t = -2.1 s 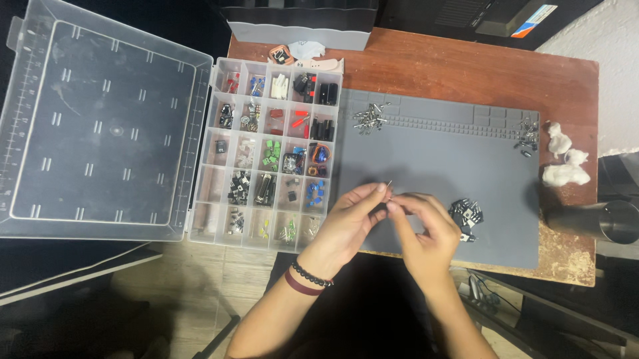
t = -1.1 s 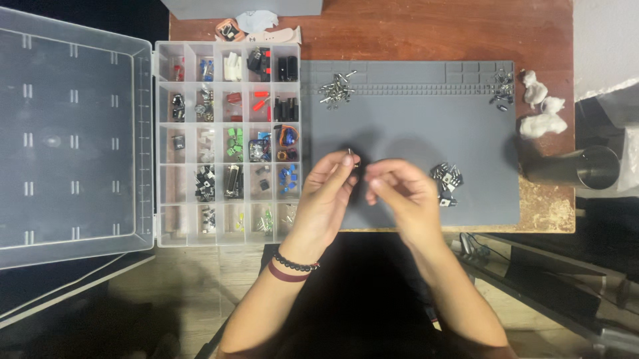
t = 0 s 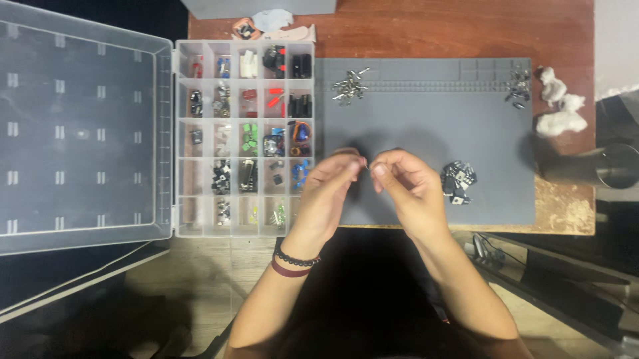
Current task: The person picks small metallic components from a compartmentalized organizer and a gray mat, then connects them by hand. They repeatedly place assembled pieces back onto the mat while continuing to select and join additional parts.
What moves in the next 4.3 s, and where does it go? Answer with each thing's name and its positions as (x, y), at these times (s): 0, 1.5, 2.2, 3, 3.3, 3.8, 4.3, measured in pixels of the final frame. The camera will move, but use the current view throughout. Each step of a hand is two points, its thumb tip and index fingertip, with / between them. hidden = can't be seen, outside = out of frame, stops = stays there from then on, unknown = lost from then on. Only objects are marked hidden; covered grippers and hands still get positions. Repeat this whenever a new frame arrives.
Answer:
small black capacitor: hidden hidden (520, 106) (392, 141) (378, 147) (370, 144) (381, 148)
left hand: (354, 164)/(361, 157) (189, 105)/(185, 104) (201, 110)/(203, 112) (387, 150)/(391, 135) (374, 150)/(374, 144) (360, 140)/(365, 142) (370, 145)/(375, 148)
right hand: (377, 165)/(373, 167) (433, 158)/(435, 156) (519, 116)/(528, 102) (396, 142)/(381, 146) (384, 138)/(368, 155) (379, 144)/(363, 151) (384, 149)/(378, 141)

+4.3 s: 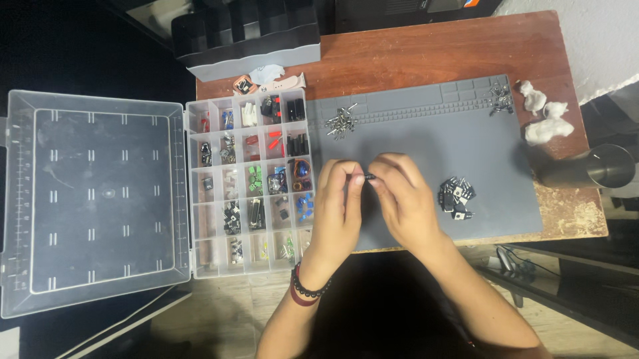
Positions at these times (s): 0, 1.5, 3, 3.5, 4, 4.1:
left hand: (357, 175)/(363, 177) (209, 150)/(210, 143) (364, 192)/(370, 185) (380, 159)/(382, 147) (376, 167)/(379, 161) (378, 168)/(377, 162)
right hand: (372, 177)/(366, 170) (386, 163)/(393, 161) (492, 120)/(494, 117) (396, 144)/(400, 138) (390, 156)/(394, 151) (389, 157)/(394, 151)

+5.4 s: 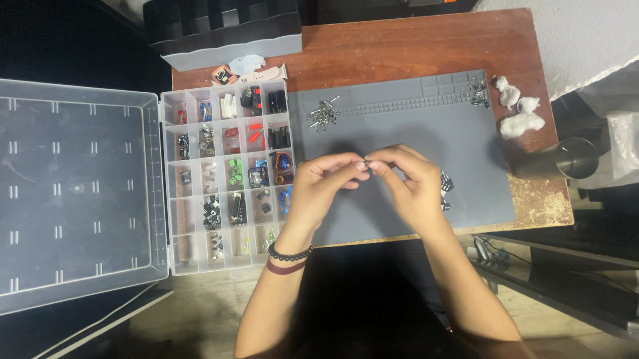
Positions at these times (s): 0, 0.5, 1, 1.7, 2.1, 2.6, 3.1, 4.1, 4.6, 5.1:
small black capacitor: (365, 163) (370, 162) (370, 168) (355, 177) (289, 168) hidden hidden hidden hidden hidden
left hand: (366, 164)/(366, 159) (368, 166)/(367, 156) (367, 171)/(370, 169) (353, 180)/(354, 175) (285, 168)/(285, 164) (155, 148)/(174, 141) (160, 144)/(173, 142) (266, 162)/(261, 159) (322, 170)/(323, 168) (348, 157)/(348, 155)
right hand: (368, 160)/(364, 157) (375, 160)/(372, 157) (376, 162)/(368, 169) (362, 172)/(357, 186) (357, 169)/(348, 173) (393, 157)/(392, 162) (425, 152)/(422, 155) (475, 134)/(481, 128) (476, 110)/(475, 103) (471, 114)/(473, 113)

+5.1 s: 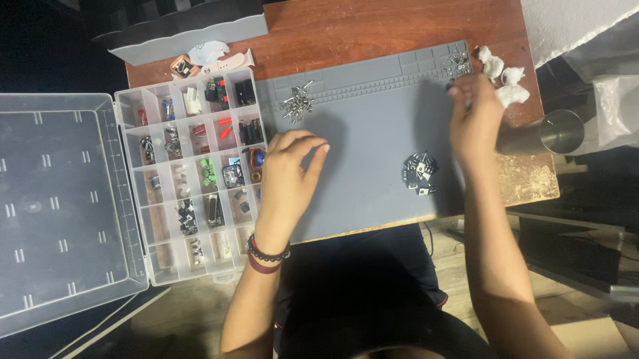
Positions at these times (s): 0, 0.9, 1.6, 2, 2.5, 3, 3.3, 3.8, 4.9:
small black capacitor: (449, 87) (339, 143) (343, 147) (347, 142) (346, 140) (347, 133) (344, 130) (343, 136) (344, 140)
left hand: (325, 145)/(325, 143) (333, 144)/(335, 143) (339, 146)/(342, 155) (340, 141)/(344, 149) (339, 138)/(351, 147) (341, 138)/(344, 134) (336, 139)/(341, 129) (336, 141)/(339, 130) (343, 145)/(343, 135)
right hand: (454, 88)/(456, 87) (342, 146)/(340, 147) (344, 149)/(344, 149) (352, 139)/(348, 141) (352, 138)/(348, 140) (353, 132)/(350, 135) (351, 132)/(343, 131) (346, 134)/(338, 135) (350, 133)/(341, 137)

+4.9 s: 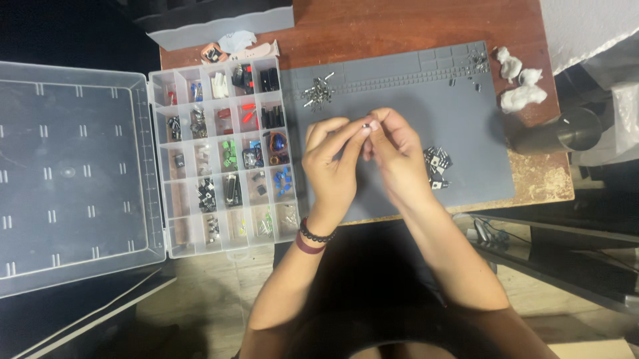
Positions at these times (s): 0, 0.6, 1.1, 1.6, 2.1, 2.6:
small black capacitor: (365, 126) (362, 124) (299, 129) (164, 122) (173, 121) hidden
left hand: (365, 129)/(366, 119) (360, 128)/(361, 120) (300, 132)/(308, 124) (165, 126)/(157, 124) (171, 129)/(170, 125) (170, 128)/(172, 125)
right hand: (371, 121)/(362, 125) (369, 122)/(364, 125) (365, 124)/(363, 124) (393, 111)/(394, 113) (424, 111)/(423, 116) (460, 116)/(465, 115)

